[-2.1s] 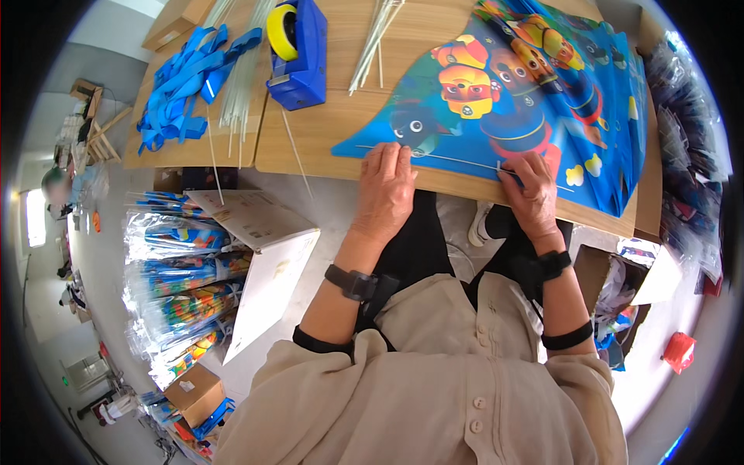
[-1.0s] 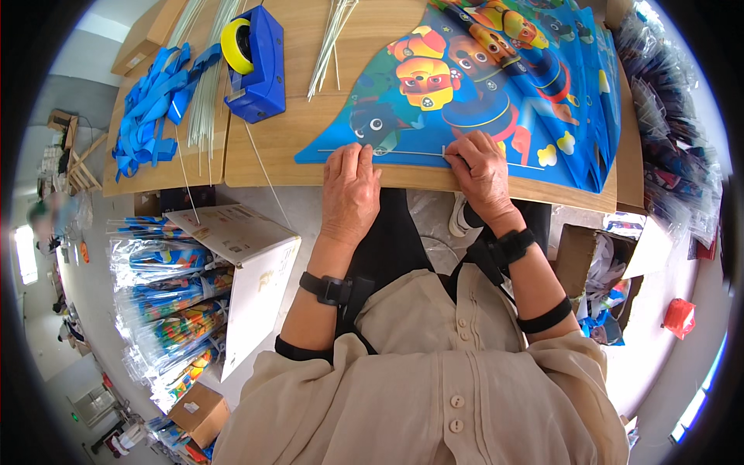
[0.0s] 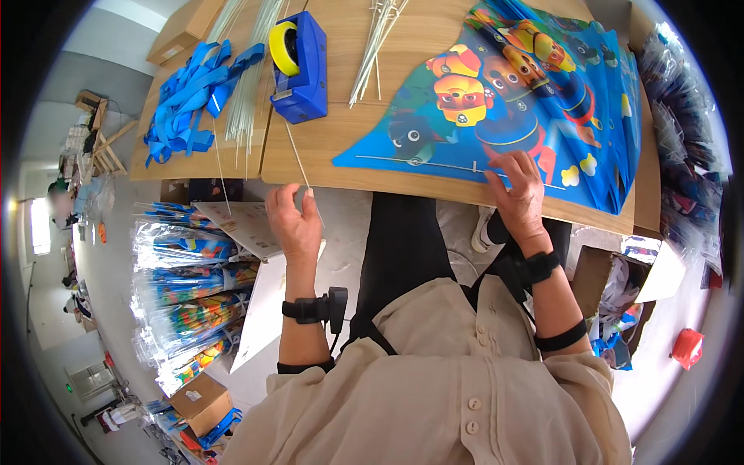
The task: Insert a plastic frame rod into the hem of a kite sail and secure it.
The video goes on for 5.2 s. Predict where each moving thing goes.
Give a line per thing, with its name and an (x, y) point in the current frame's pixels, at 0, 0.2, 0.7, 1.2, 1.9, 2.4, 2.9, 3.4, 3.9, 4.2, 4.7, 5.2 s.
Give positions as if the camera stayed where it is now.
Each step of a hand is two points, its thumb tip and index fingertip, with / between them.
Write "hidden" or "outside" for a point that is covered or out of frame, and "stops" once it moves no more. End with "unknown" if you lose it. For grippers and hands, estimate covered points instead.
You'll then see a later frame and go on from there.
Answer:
long thin white rod: (298, 156) (295, 162) (301, 198) (304, 212) (305, 216) (311, 222) (297, 178) stops
left hand: (308, 195)/(294, 183) (310, 189)/(307, 201) (359, 275)/(357, 280) (268, 157)/(275, 155) (286, 78)/(275, 87) (328, 320)/(328, 322) (325, 345)/(324, 345) (323, 345)/(320, 343) (323, 341)/(322, 339) (322, 338)/(322, 335) (318, 339)/(318, 338) (300, 315)/(298, 312)
right hand: (493, 174)/(496, 164) (466, 180)/(468, 174) (328, 242)/(335, 246) (330, 257)/(336, 269) (326, 257)/(333, 267) (325, 251)/(332, 260) (310, 194)/(320, 205) (309, 100)/(308, 102) (301, 106)/(302, 103) (299, 110)/(304, 117) (303, 124)/(306, 125) (466, 112)/(477, 115)

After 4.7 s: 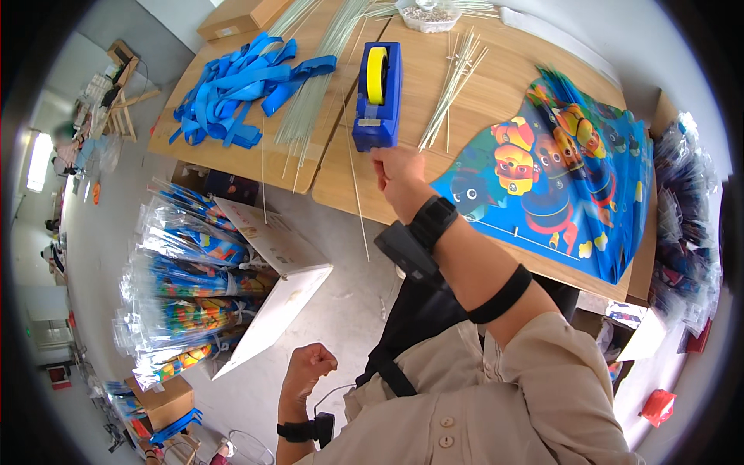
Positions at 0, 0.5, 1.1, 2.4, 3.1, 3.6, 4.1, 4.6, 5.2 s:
left hand: (334, 364)/(333, 362) (325, 339)/(325, 336) (390, 229)/(388, 231) (401, 190)/(401, 189) (395, 190)/(397, 190) (402, 191)/(402, 187) (400, 189)/(402, 181) stops
right hand: (369, 151)/(373, 154) (529, 187)/(536, 191) (579, 272)/(576, 277) (580, 259)/(580, 263) stops

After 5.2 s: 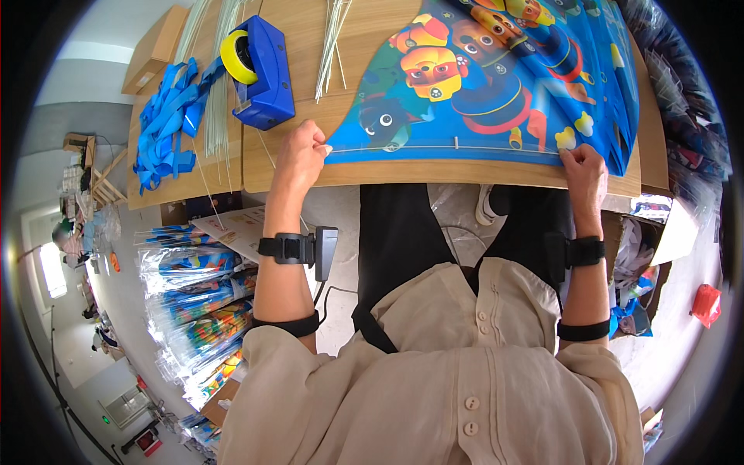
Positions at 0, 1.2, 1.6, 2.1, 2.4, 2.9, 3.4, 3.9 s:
left hand: (327, 149)/(318, 141) (306, 161)/(281, 142) (239, 100)/(242, 101) (239, 106)/(237, 112) (240, 116)/(236, 123) (259, 115)/(261, 118) (239, 102)/(224, 100) (236, 101)/(224, 95)
right hand: (563, 149)/(573, 160) (561, 185)/(569, 156) (472, 176)/(477, 177) (475, 172)/(480, 174) stops

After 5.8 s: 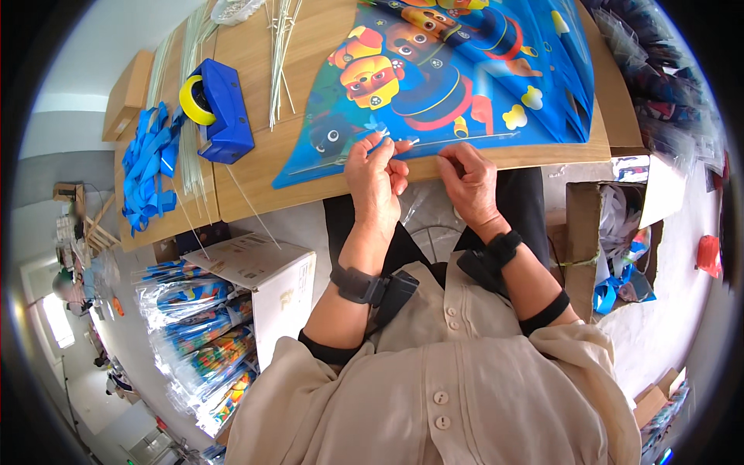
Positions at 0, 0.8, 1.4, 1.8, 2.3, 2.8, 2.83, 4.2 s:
left hand: (388, 138)/(384, 134) (393, 137)/(387, 134) (382, 133)/(372, 122) (343, 136)/(378, 149) (347, 135)/(383, 152) (353, 133)/(385, 152) (353, 134)/(385, 152) (395, 182)/(377, 143)
right hand: (442, 160)/(445, 158) (435, 171)/(428, 155) (428, 179)/(422, 154) (411, 185)/(418, 140) (414, 184)/(417, 146) (413, 188)/(407, 157) (413, 189)/(406, 157) unknown

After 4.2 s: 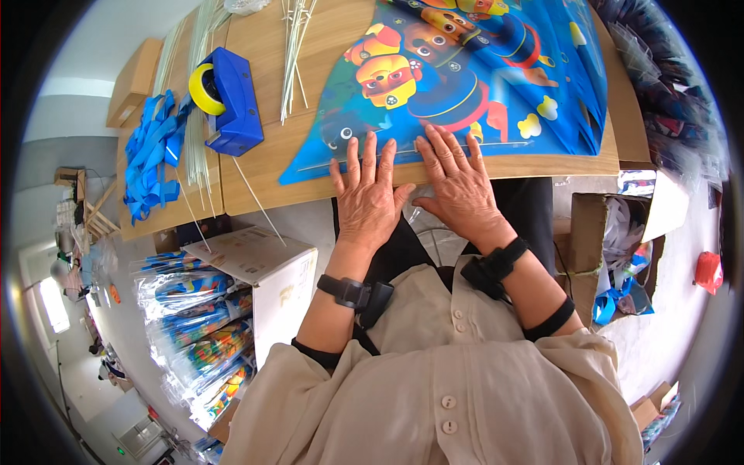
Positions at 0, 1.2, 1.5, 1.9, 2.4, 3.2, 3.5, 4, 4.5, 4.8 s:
blue cartoon-print kite sail: (430, 91) (429, 87) (430, 86) (441, 71) (499, 31) (475, 45) stops
left hand: (406, 184)/(391, 143) (302, 153)/(285, 134) (310, 122)/(297, 98) (254, 76)/(262, 76) (287, 89)/(284, 90) (321, 167)/(324, 163) (359, 182)/(340, 159) (373, 186)/(346, 158) stops

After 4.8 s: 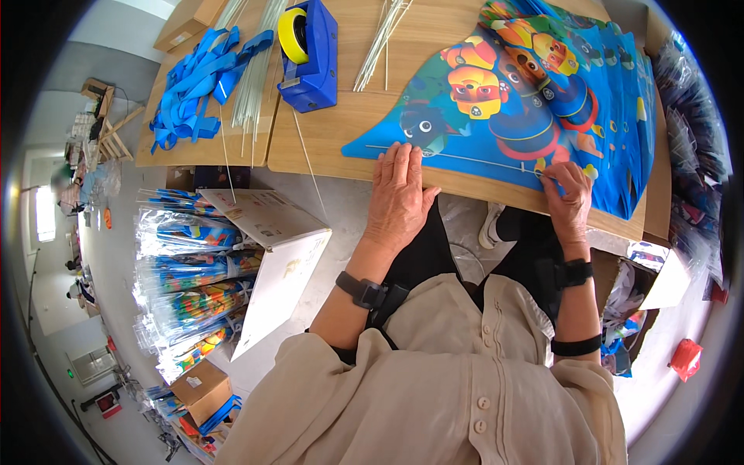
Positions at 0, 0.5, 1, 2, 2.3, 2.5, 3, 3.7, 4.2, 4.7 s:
blue cartoon-print kite sail: (556, 90) (556, 90) (556, 90) (556, 90) (579, 78) (581, 77) (609, 67) (617, 79) stops
bunch of folded blue kite sails: (602, 78) (602, 78) (602, 78) (602, 78) (621, 86) (619, 79) (627, 61) (640, 83) stops
right hand: (545, 179)/(549, 175) (517, 174)/(519, 169) (496, 169)/(498, 166) (586, 136)/(611, 129) (611, 119)/(619, 125) (612, 118)/(620, 120) (651, 115)/(661, 115) (610, 130)/(617, 110) (566, 188)/(566, 183) (565, 188)/(566, 185)

